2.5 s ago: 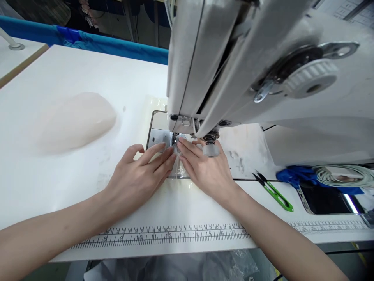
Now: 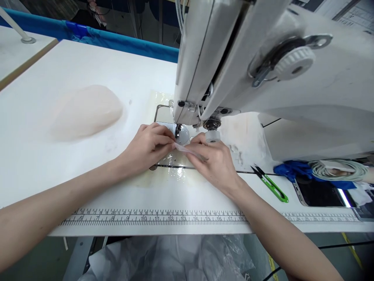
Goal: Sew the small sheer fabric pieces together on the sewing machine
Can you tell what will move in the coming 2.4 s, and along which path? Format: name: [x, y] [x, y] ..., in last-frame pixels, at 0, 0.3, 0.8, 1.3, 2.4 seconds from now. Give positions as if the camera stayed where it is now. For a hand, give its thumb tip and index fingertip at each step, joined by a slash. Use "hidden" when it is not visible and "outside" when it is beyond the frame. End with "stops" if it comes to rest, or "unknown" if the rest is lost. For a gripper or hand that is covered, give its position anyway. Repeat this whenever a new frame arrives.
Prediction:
small sheer fabric pieces: [182, 148] [180, 147] [178, 142] [178, 139] [177, 136]
left hand: [174, 144]/[177, 149] [176, 164]/[180, 149] [176, 159]/[181, 144] [173, 157]/[182, 146] [175, 155]/[178, 143]
right hand: [186, 150]/[181, 150] [186, 155]/[182, 160] [187, 151]/[181, 153] [181, 154]/[179, 145] [183, 149]/[181, 141]

